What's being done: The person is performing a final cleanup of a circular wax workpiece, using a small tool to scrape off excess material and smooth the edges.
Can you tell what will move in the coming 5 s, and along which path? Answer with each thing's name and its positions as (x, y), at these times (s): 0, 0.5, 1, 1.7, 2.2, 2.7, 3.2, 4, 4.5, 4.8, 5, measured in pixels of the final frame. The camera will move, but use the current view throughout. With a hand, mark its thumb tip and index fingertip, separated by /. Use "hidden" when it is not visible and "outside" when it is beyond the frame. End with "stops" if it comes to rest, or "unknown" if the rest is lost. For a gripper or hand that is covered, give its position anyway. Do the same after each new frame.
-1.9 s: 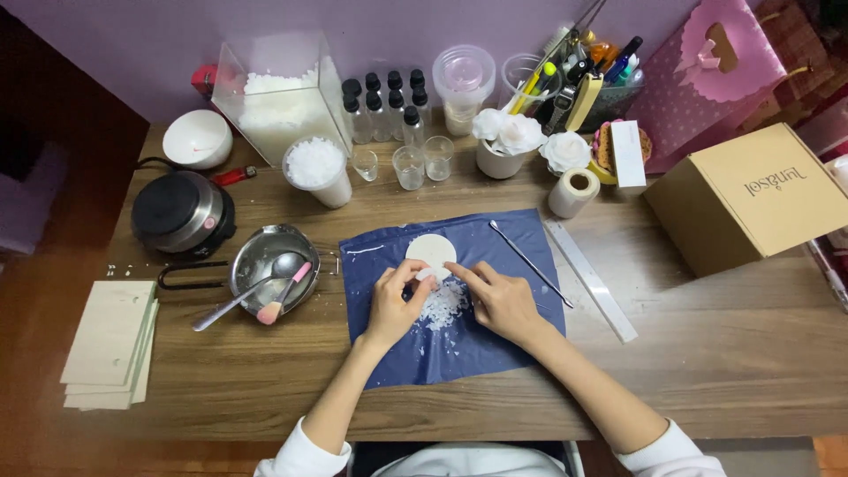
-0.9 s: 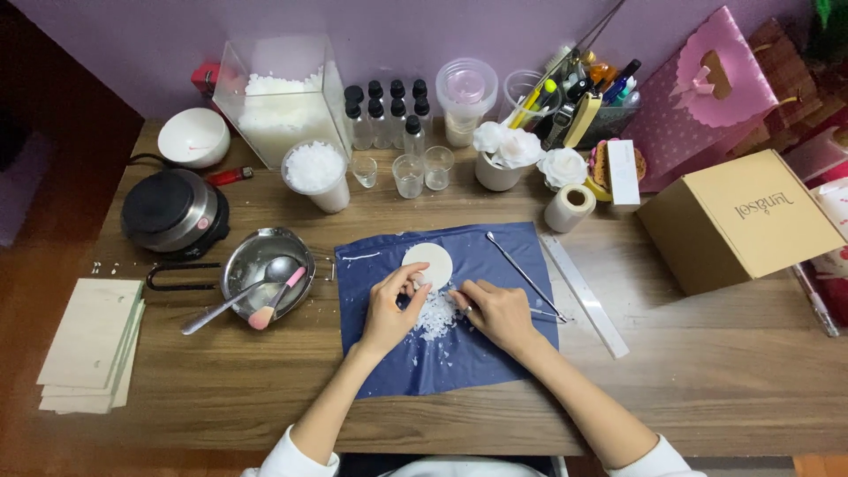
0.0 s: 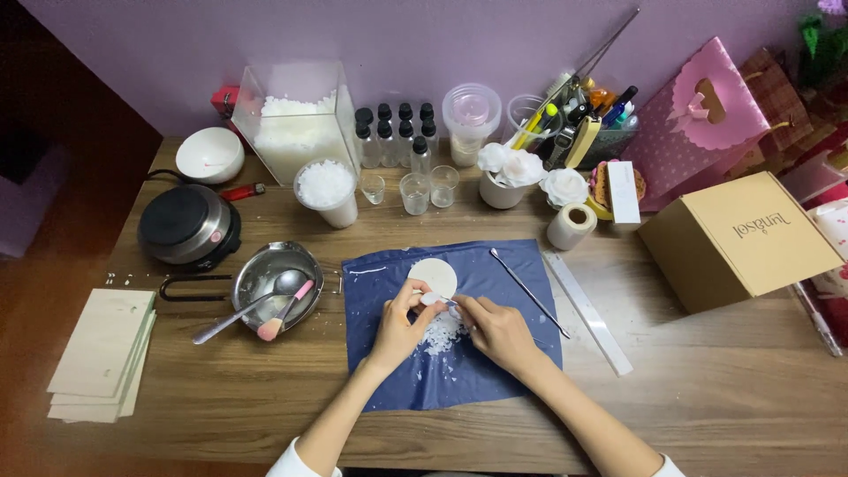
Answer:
thin metal scraping tool: (488, 318) (484, 317) (481, 318) (480, 322) (483, 327) (481, 328) (480, 330) (482, 323) (479, 329) stops
left hand: (443, 304)/(434, 295) (443, 303)/(448, 291) (445, 307)/(445, 302) (445, 306)/(444, 302) (443, 307)/(444, 303) (443, 309)/(446, 307) (444, 314)/(446, 321) (443, 310)/(440, 315) (439, 309)/(435, 324) (440, 310)/(430, 330) (436, 311)/(425, 330)
right hand: (467, 314)/(455, 304) (468, 310)/(453, 296) (468, 315)/(457, 301) (470, 316)/(456, 305) (474, 330)/(456, 315) (472, 332)/(454, 312) (466, 333)/(449, 317) (477, 321)/(456, 306) (473, 331)/(451, 318) (474, 336)/(450, 319) (474, 337)/(447, 318)

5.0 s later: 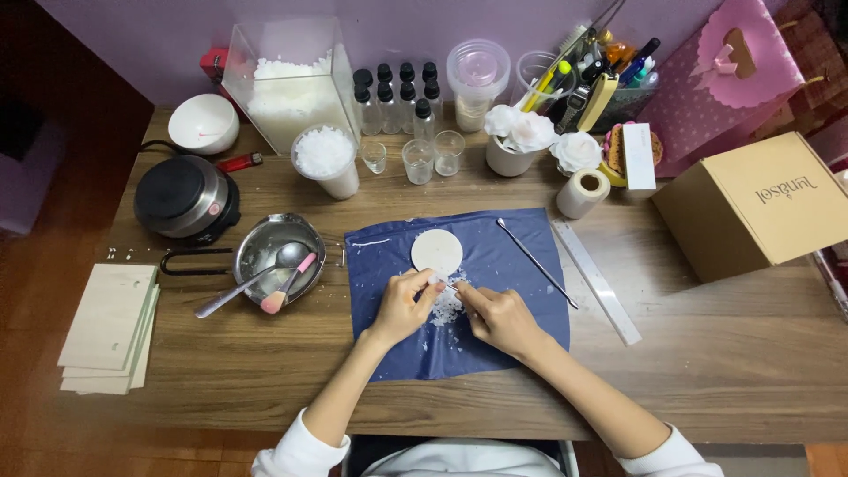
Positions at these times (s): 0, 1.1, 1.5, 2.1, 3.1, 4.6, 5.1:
left hand: (442, 281)/(431, 300) (435, 277)/(448, 285) (444, 283)/(444, 299) (438, 282)/(432, 304) (436, 277)/(446, 298) (441, 284)/(428, 311) (436, 281)/(429, 309)
right hand: (481, 307)/(453, 288) (470, 292)/(458, 284) (478, 290)/(461, 280) (475, 305)/(453, 291) (472, 293)/(461, 285) (468, 302)/(455, 300) (468, 305)/(455, 301)

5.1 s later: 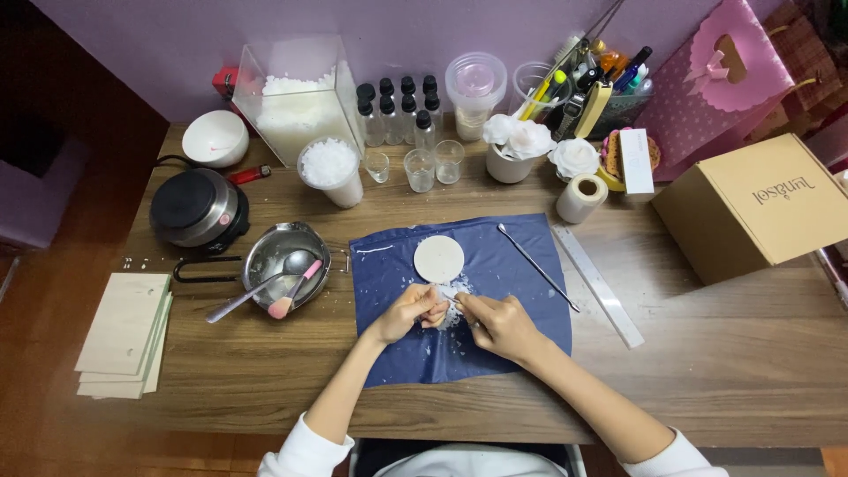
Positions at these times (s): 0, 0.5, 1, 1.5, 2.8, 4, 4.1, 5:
thin metal scraping tool: (482, 313) (483, 311) (486, 311) (487, 303) (494, 293) (491, 297) stops
left hand: (438, 285)/(431, 313) (437, 283)/(428, 315) (437, 286)/(415, 314) (433, 271)/(449, 274) (447, 281)/(455, 271) (434, 274)/(430, 274) (436, 274)/(435, 271) (452, 289)/(449, 269)
right hand: (470, 308)/(456, 305) (471, 306)/(457, 302) (470, 307)/(456, 305) (475, 297)/(460, 293) (484, 288)/(469, 276) (467, 289)/(462, 284) (467, 288)/(462, 284) (464, 298)/(456, 287)

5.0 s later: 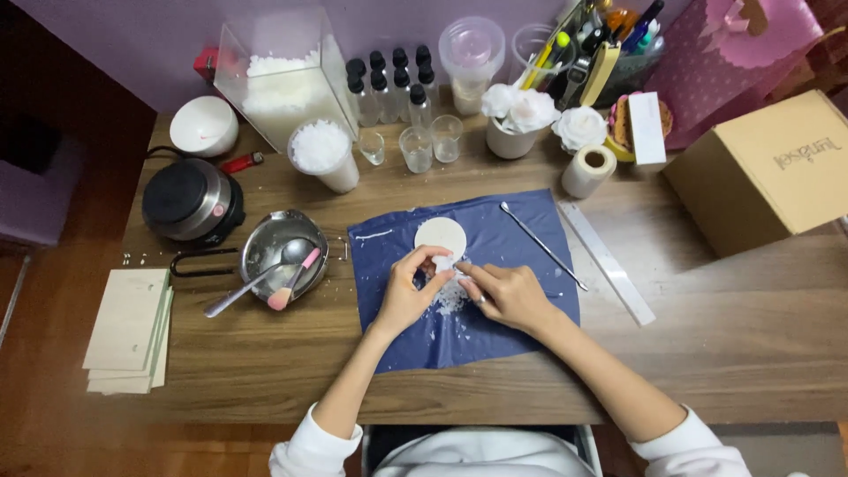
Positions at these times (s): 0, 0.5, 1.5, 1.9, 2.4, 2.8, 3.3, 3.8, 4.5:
left hand: (455, 273)/(451, 252) (455, 275)/(452, 250) (460, 277)/(462, 263) (457, 277)/(458, 271) (450, 271)/(457, 258) (438, 264)/(446, 238) (438, 261)/(440, 240) (452, 270)/(450, 245) (454, 274)/(445, 264)
right hand: (467, 282)/(459, 271) (475, 280)/(463, 274) (466, 277)/(473, 297) (466, 273)/(473, 292) (472, 266)/(472, 274) (471, 270)/(452, 249) (475, 265)/(462, 243) (467, 272)/(451, 250) (469, 279)/(448, 264)

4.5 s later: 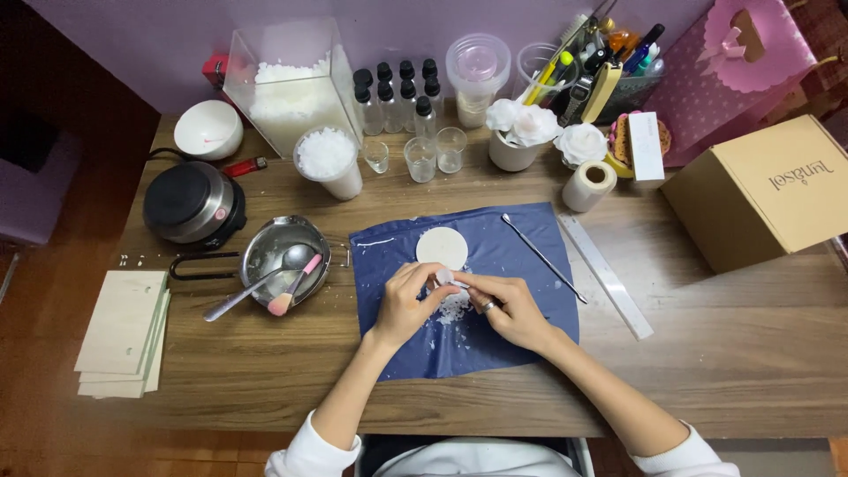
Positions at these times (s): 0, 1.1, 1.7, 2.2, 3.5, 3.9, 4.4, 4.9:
small white wax piece: (444, 277) (456, 281) (458, 283) (458, 281) (459, 289) (458, 282) (467, 284) (466, 288)
thin metal scraping tool: (493, 298) (509, 302) (512, 300) (506, 299) (497, 312) (539, 293) (508, 300) (506, 300)
left hand: (457, 283)/(447, 273) (459, 285)/(456, 266) (460, 286)/(463, 273) (462, 288)/(454, 273) (458, 293)/(477, 285) (455, 287)/(473, 282) (463, 295)/(469, 272) (463, 293)/(467, 277)
right hand: (471, 289)/(450, 273) (475, 291)/(452, 274) (483, 295)/(454, 274) (483, 294)/(454, 271) (462, 288)/(449, 281) (507, 264)/(493, 262) (468, 293)/(468, 281) (475, 296)/(467, 289)

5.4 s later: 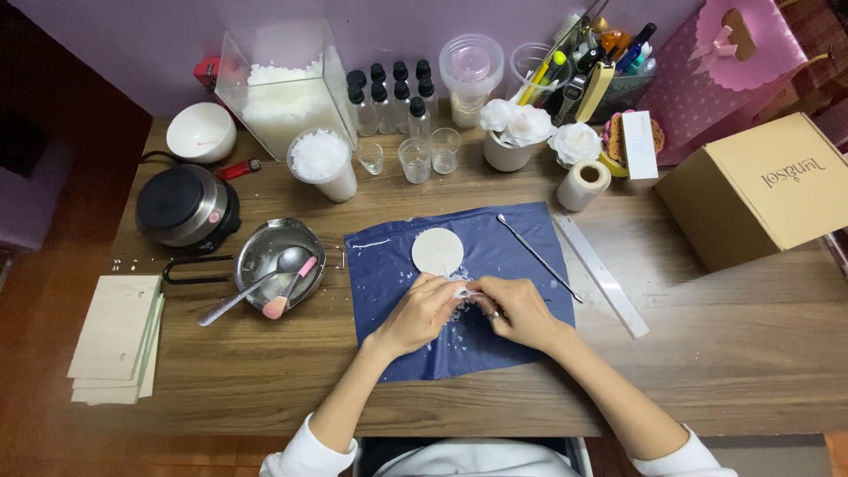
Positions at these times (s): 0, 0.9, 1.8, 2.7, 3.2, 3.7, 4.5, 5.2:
small white wax piece: (462, 291) (393, 260) (403, 266) hidden hidden hidden hidden hidden
thin metal scraping tool: (506, 299) (511, 292) (504, 304) (513, 279) (508, 281) (511, 287) (480, 292) (473, 321)
left hand: (460, 295)/(471, 283) (392, 263)/(394, 261) (460, 295)/(460, 287) (427, 271)/(427, 271) (425, 269)/(424, 269) (422, 270)/(422, 271) (424, 272)/(424, 277) (424, 275)/(423, 278)
right hand: (475, 295)/(468, 296) (475, 286)/(475, 285) (471, 296)/(462, 284) (488, 274)/(480, 268) (482, 276)/(476, 271) (478, 284)/(471, 283) (473, 292)/(449, 271) (449, 290)/(441, 271)

